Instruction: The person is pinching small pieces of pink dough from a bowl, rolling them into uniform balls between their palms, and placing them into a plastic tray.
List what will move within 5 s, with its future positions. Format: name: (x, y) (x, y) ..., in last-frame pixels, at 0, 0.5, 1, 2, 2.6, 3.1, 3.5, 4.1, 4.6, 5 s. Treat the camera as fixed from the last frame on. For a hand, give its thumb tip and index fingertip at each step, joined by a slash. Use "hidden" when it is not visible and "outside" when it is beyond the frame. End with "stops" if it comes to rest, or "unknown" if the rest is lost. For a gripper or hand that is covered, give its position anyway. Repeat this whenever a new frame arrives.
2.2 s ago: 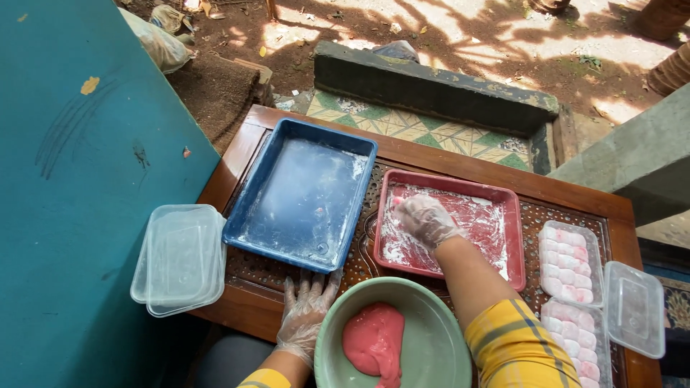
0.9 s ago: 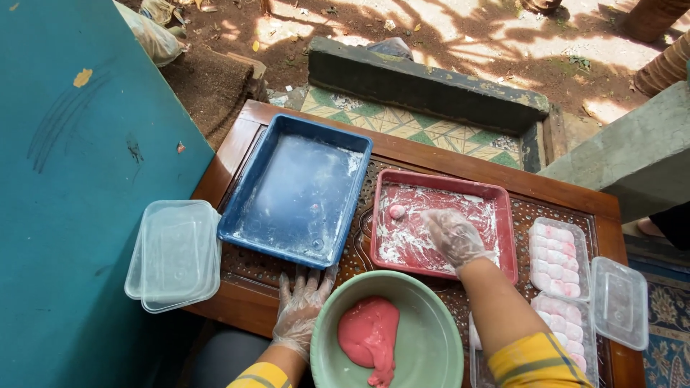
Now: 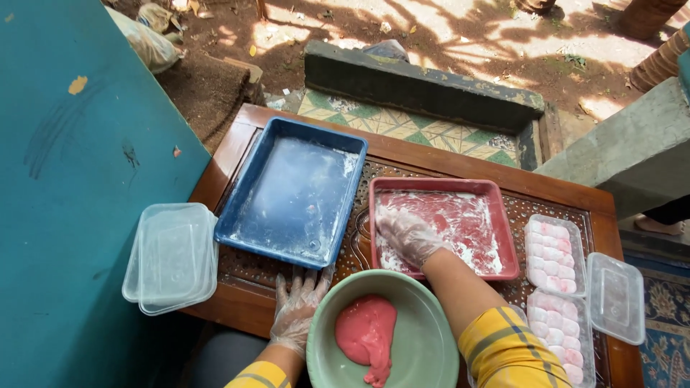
flour-coated pink dough ball: (389, 227) (378, 225) hidden hidden hidden hidden hidden (430, 234) (455, 224) (540, 337)
right hand: (389, 230)/(380, 216) (378, 220)/(391, 230) (387, 223)/(381, 199) (398, 247)/(394, 227) (391, 242)/(391, 214) (388, 233)/(394, 205) (418, 213)/(438, 188) (447, 229)/(448, 218) (469, 236)/(472, 236) (543, 341)/(536, 331)

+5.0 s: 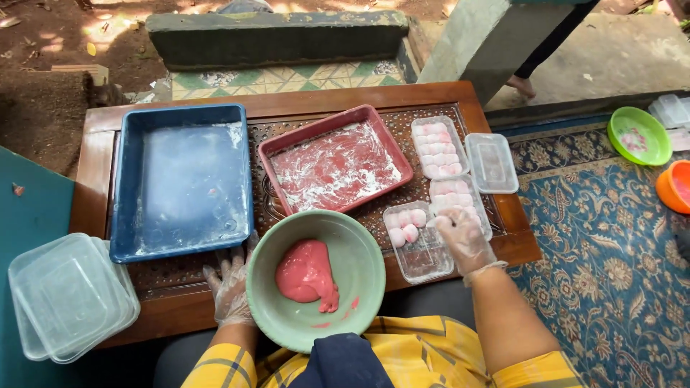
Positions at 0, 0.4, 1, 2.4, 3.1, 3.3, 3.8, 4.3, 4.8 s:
flour-coated pink dough ball: (441, 222) (427, 236) stops
left hand: (267, 275)/(251, 240) (271, 279)/(250, 241) (271, 279)/(253, 242) (222, 327)/(219, 292) (296, 299)/(312, 273) (310, 297)/(327, 269) (326, 302)/(321, 262) (334, 289)/(328, 256) (343, 279)/(333, 264)
right hand: (443, 224)/(438, 219) (437, 229)/(447, 240) (437, 249)/(442, 252) (406, 267)/(397, 248) (331, 298)/(346, 289) (317, 308)/(332, 283) (328, 275)/(328, 275) (328, 289)/(328, 276) (332, 299)/(330, 289)

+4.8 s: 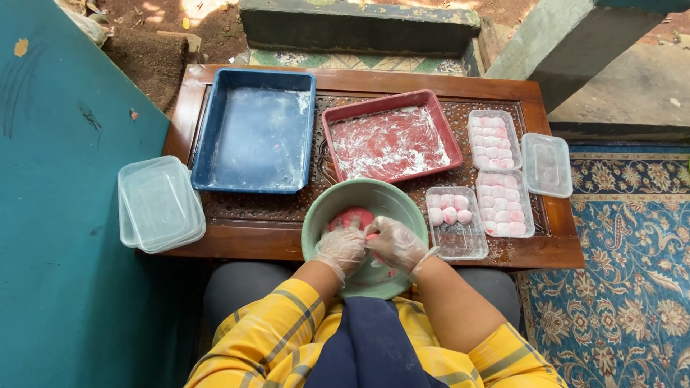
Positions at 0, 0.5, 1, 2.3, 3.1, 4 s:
small piece of pink dough: (373, 236) (431, 212) (389, 234) (360, 234) (374, 257) (372, 278)
left hand: (378, 229)/(370, 219) (372, 245)/(366, 248) (362, 240)/(352, 239) (366, 230)/(361, 221) (347, 223)/(387, 246) (372, 278)/(374, 290)
right hand: (365, 248)/(364, 240) (473, 179)/(430, 191) (383, 232)/(385, 220) (361, 253)/(366, 245) (368, 263)/(374, 257) (366, 279)/(364, 268)

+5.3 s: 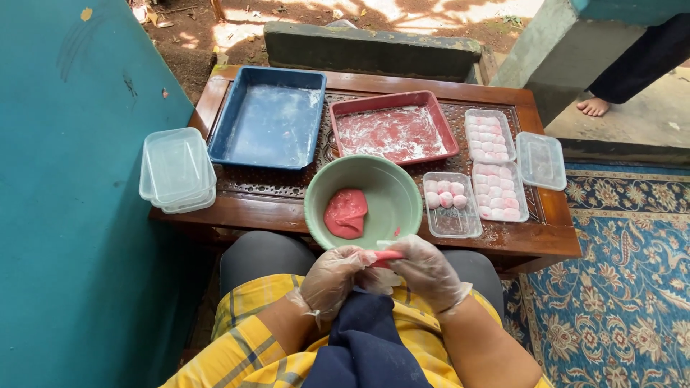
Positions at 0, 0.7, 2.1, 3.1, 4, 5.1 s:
small piece of pink dough: (385, 257) (366, 246) (364, 244) hidden (388, 235) (375, 242)
left hand: (376, 255)/(372, 259) (375, 235)/(394, 234) (378, 237)/(399, 234) (368, 229)/(388, 227) (350, 236)/(362, 240) (362, 239)/(364, 245)
right hand: (383, 261)/(380, 253) (360, 254)/(362, 215) (364, 256)/(362, 236) (357, 261)/(353, 237) (402, 238)/(399, 227) (393, 247)/(391, 244)

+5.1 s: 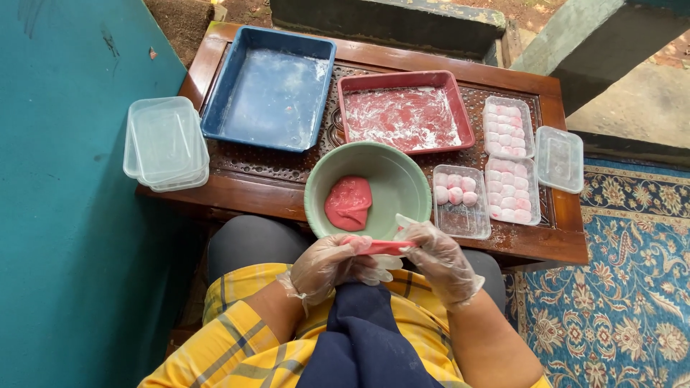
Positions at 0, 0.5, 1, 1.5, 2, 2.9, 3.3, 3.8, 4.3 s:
small piece of pink dough: (383, 248) (373, 248) (364, 248) (393, 240) (362, 250) (392, 244) (367, 254) (371, 259) (386, 243)
left hand: (370, 245)/(371, 252) (382, 239)/(389, 229) (378, 252)/(382, 256) (360, 234)/(355, 244) (377, 243)/(395, 235) (356, 236)/(373, 242) (366, 228)/(394, 242) (367, 251)/(374, 254) (353, 226)/(361, 244)
right hand: (401, 252)/(399, 250) (344, 260)/(346, 229) (366, 265)/(370, 251) (427, 240)/(425, 240) (355, 262)/(357, 227) (414, 246)/(411, 241) (351, 253)/(354, 226) (366, 263)/(369, 250) (407, 246)/(404, 240)

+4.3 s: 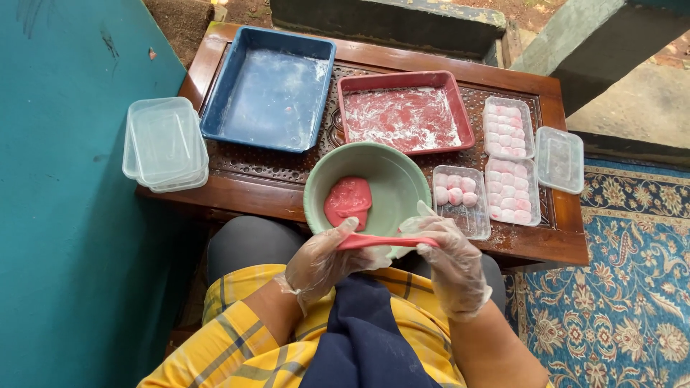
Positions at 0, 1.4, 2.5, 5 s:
small piece of pink dough: (386, 241) (364, 232) (383, 242) hidden
left hand: (353, 225)/(361, 242) (374, 199)/(386, 189) (383, 222)/(402, 206) (322, 200)/(342, 154)
right hand: (407, 245)/(403, 238) (354, 237)/(363, 206) (371, 206)/(364, 149) (408, 247)/(374, 163)

